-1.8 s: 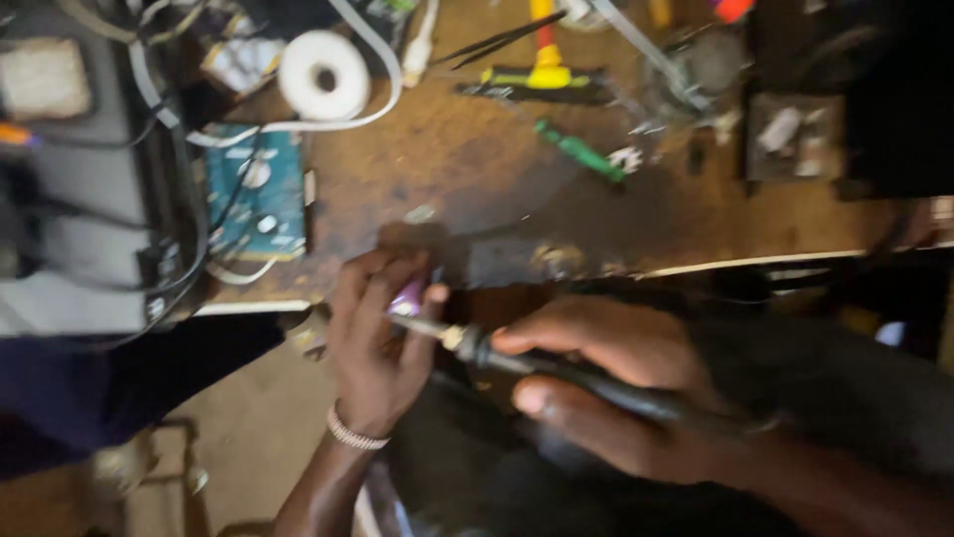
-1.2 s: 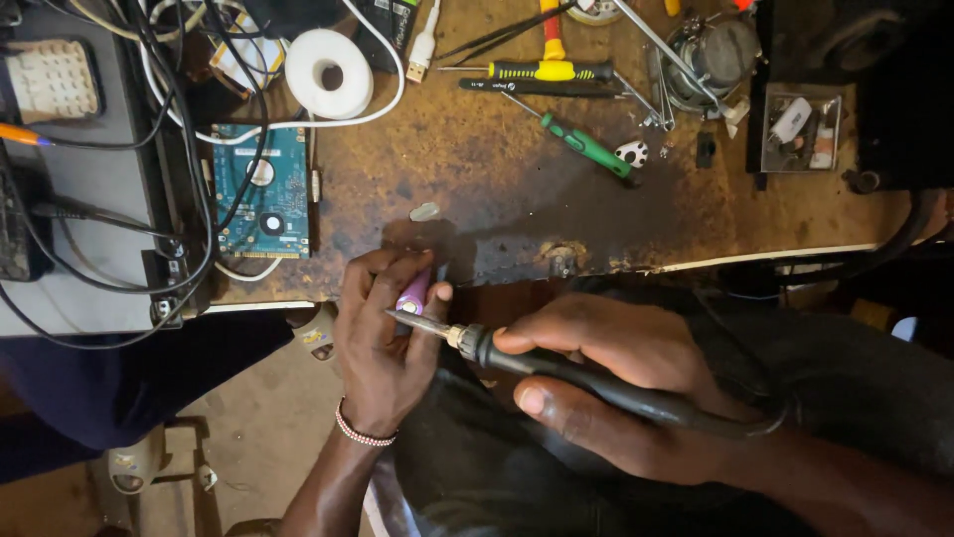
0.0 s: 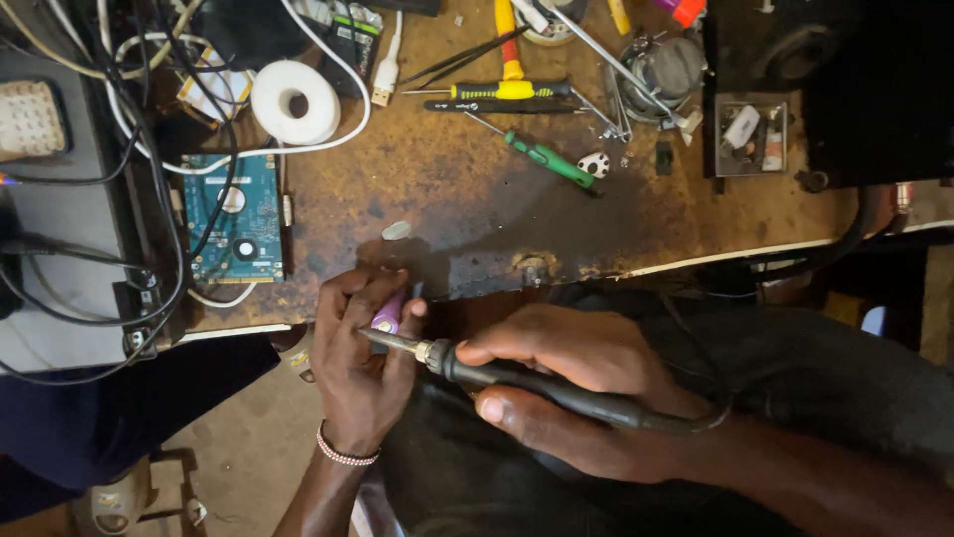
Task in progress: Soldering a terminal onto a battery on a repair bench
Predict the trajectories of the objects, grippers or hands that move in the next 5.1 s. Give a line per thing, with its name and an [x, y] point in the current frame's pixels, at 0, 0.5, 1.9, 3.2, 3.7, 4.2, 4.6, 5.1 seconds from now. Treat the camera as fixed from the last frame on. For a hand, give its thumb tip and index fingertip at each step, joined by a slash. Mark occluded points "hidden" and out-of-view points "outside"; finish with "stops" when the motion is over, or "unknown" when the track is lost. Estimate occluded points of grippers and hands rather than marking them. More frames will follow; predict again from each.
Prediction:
purple cylindrical battery: [389, 313] hidden [410, 417] [402, 313] [394, 314] [376, 309] [370, 307] [362, 297]
black-handled soldering iron: [519, 377] [696, 327] [763, 364] [823, 289] [569, 331] [559, 352] [548, 342] [584, 309]
left hand: [414, 304]/[401, 273] [486, 462]/[490, 498] [461, 402]/[472, 397] [435, 320]/[427, 286] [425, 308]/[416, 276] [403, 306]/[400, 280] [376, 304]/[390, 262] [376, 307]/[381, 264]
right hand: [489, 401]/[462, 355] [709, 334]/[647, 262] [748, 397]/[700, 332] [789, 312]/[724, 219] [542, 347]/[532, 303] [550, 385]/[526, 323] [546, 369]/[531, 312] [588, 336]/[584, 277]

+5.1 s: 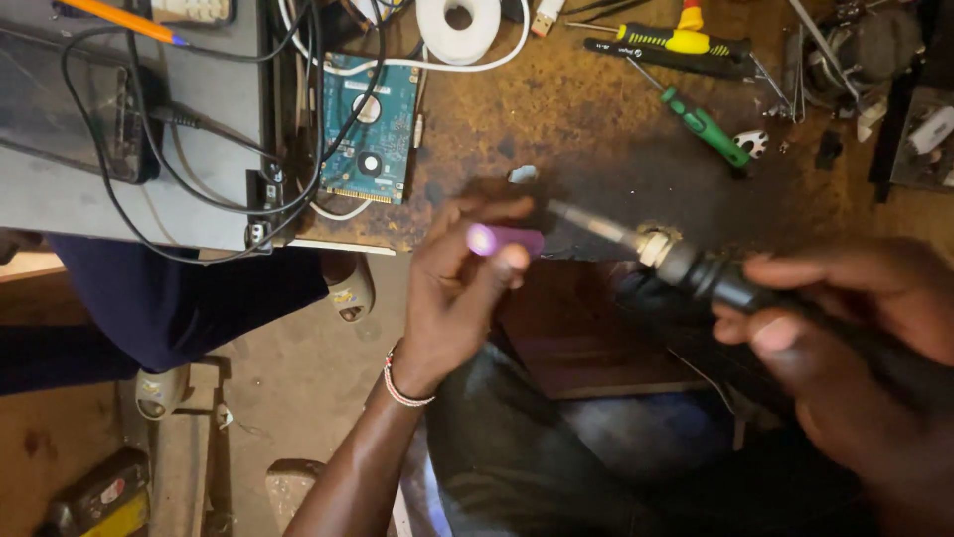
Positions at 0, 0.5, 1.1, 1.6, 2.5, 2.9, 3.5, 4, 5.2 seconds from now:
purple cylindrical battery: [504, 240] [539, 286] [568, 314] [571, 320] [574, 325] [571, 325] [572, 322] [499, 246] [500, 244]
black-handled soldering iron: [760, 298] [623, 290] [620, 296] [620, 296] [617, 301] [617, 299] [621, 295] [729, 336] [710, 329]
left hand: [522, 253]/[526, 210] [523, 283]/[523, 256] [578, 333]/[591, 297] [576, 325]/[589, 296] [582, 325]/[588, 300] [581, 328]/[587, 299] [582, 330]/[590, 300] [517, 250]/[504, 210] [515, 245]/[505, 207]
right hand: [764, 327]/[764, 264] [579, 331]/[591, 295] [599, 341]/[595, 311] [597, 335]/[592, 307] [599, 335]/[588, 313] [596, 338]/[591, 311] [600, 337]/[599, 303] [715, 337]/[697, 289] [696, 325]/[687, 281]

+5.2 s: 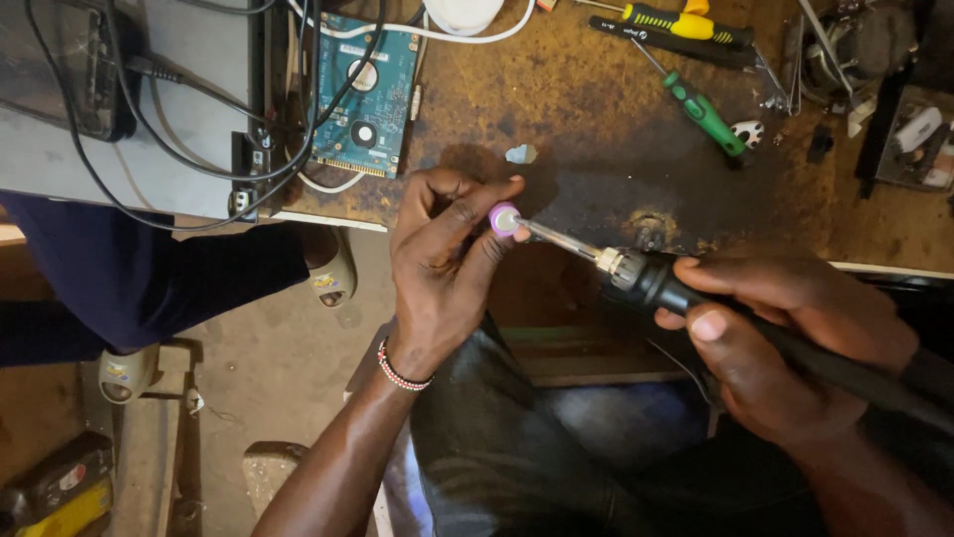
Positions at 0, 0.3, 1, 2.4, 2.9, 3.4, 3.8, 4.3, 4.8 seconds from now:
black-handled soldering iron: [715, 309] [713, 305] [710, 303] [714, 301] [710, 302] [703, 303] [701, 304] [716, 299] [674, 270]
left hand: [519, 222]/[511, 181] [521, 222]/[513, 183] [520, 220]/[515, 185] [517, 221]/[519, 183] [515, 218]/[521, 184] [506, 218]/[519, 187] [505, 218]/[522, 188] [505, 220]/[518, 189] [533, 241]/[526, 213]
right hand: [703, 305]/[694, 262] [695, 302]/[689, 264] [690, 301]/[679, 254] [705, 302]/[697, 257] [695, 308]/[688, 258] [691, 312]/[682, 264] [685, 316]/[680, 269] [708, 303]/[700, 252] [640, 311]/[616, 272]

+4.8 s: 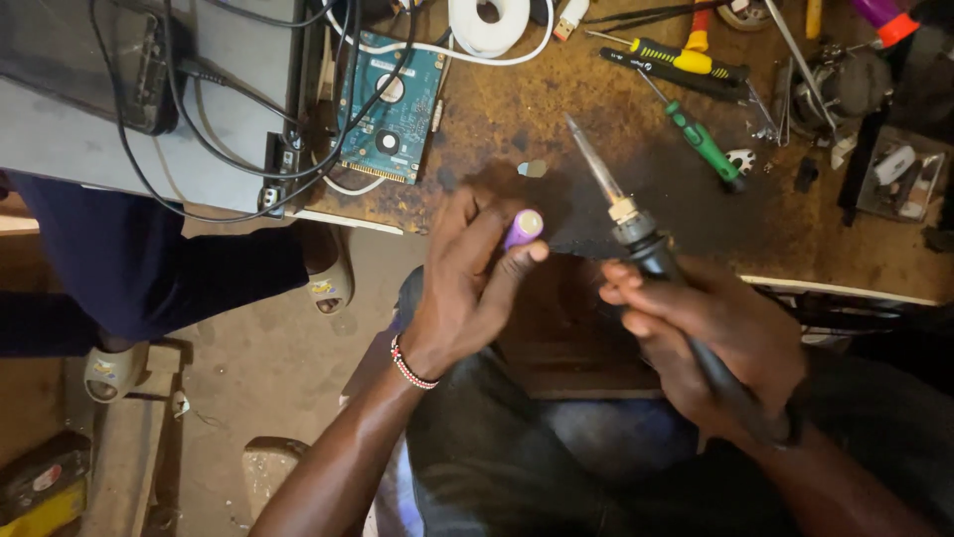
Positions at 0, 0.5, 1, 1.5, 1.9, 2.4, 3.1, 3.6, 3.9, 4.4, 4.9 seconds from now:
purple cylindrical battery: [523, 228] [566, 288] [565, 294] [566, 294] [564, 297] [550, 300] [547, 305] [547, 305] [541, 306] [556, 299] [557, 298]
black-handled soldering iron: [669, 277] [646, 271] [641, 273] [632, 274] [628, 276] [616, 280] [616, 281] [615, 284] [604, 284] [625, 273] [618, 280]
left hand: [542, 245]/[536, 220] [567, 313]/[579, 261] [574, 314]/[582, 267] [580, 314]/[580, 269] [583, 315]/[584, 279] [581, 311]/[571, 302] [580, 316]/[545, 321] [582, 316]/[548, 323] [576, 309]/[562, 325] [580, 309]/[557, 312] [582, 306]/[572, 298]
right hand: [638, 315]/[616, 278] [615, 305]/[611, 293] [602, 300]/[604, 287] [605, 293]/[590, 286] [611, 298]/[591, 288] [603, 305]/[579, 292] [604, 302]/[582, 291] [603, 304]/[580, 295] [599, 313]/[572, 299] [612, 299]/[594, 279] [609, 305]/[588, 287]

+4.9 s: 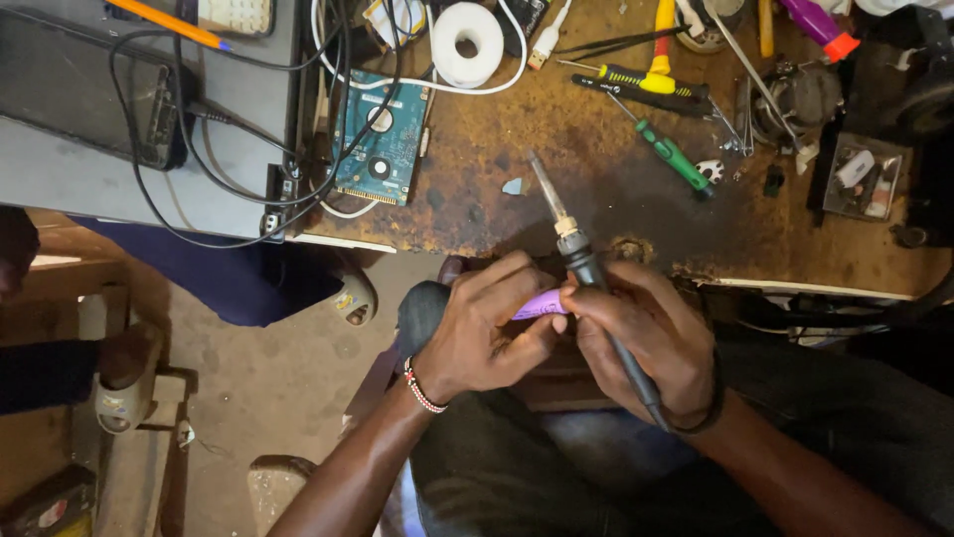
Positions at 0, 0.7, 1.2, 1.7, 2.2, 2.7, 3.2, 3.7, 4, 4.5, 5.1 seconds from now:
purple cylindrical battery: [540, 304] [538, 306] [538, 308] [537, 309] [535, 310] [536, 310] [537, 305] [540, 309] [536, 307] [531, 263] [550, 281]
black-handled soldering iron: [595, 285] [590, 289] [592, 289] [614, 277] [607, 279] [606, 280] [609, 277] [609, 277] [601, 281] [613, 275] [606, 281]
left hand: [563, 310]/[555, 304] [552, 315]/[551, 321] [550, 317]/[555, 325] [559, 319]/[546, 322] [560, 319]/[539, 325] [563, 316]/[547, 323] [562, 313]/[531, 330] [565, 316]/[526, 330] [563, 314]/[556, 324] [532, 286]/[560, 251] [547, 296]/[569, 260]
right hand: [588, 308]/[567, 293] [589, 315]/[565, 306] [581, 310]/[565, 303] [579, 308]/[587, 279] [572, 310]/[578, 284] [573, 305]/[577, 285] [575, 306]/[580, 284] [576, 305]/[581, 283] [576, 303]/[572, 290] [593, 312]/[585, 285] [585, 313]/[585, 291]

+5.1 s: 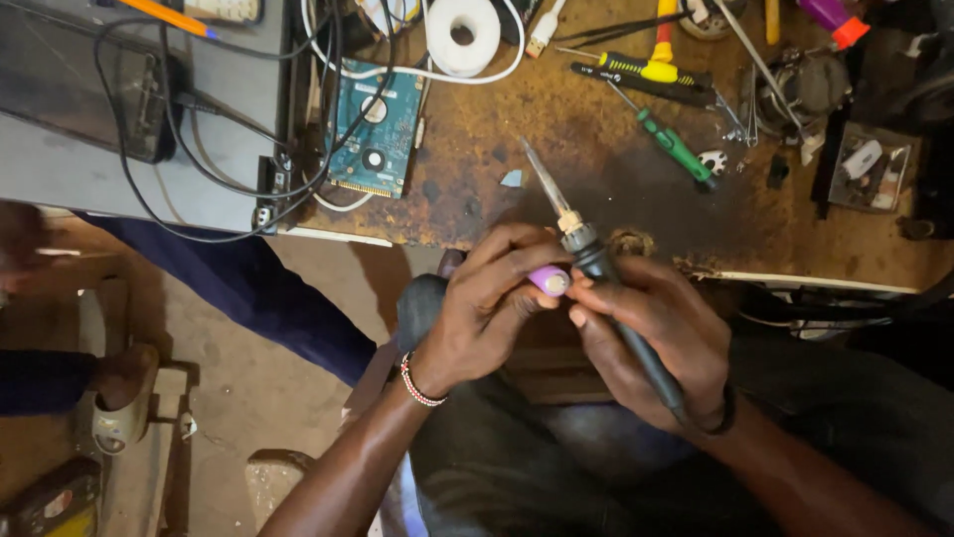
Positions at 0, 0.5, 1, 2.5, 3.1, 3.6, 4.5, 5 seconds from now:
purple cylindrical battery: [549, 279] [494, 230] [500, 231] [495, 227] stops
black-handled soldering iron: [605, 279] [690, 315] [677, 319] [650, 329] [651, 327] [639, 340] [620, 349] [620, 349]
left hand: [545, 294]/[568, 257] [508, 241]/[499, 200] [504, 236]/[498, 205] [501, 233]/[494, 202] stops
right hand: [584, 312]/[583, 289] [663, 333]/[666, 275] [653, 327]/[654, 283] [618, 337]/[612, 300] [623, 339]/[620, 298] [610, 344]/[604, 310] [599, 357]/[591, 320] [598, 358]/[596, 319]

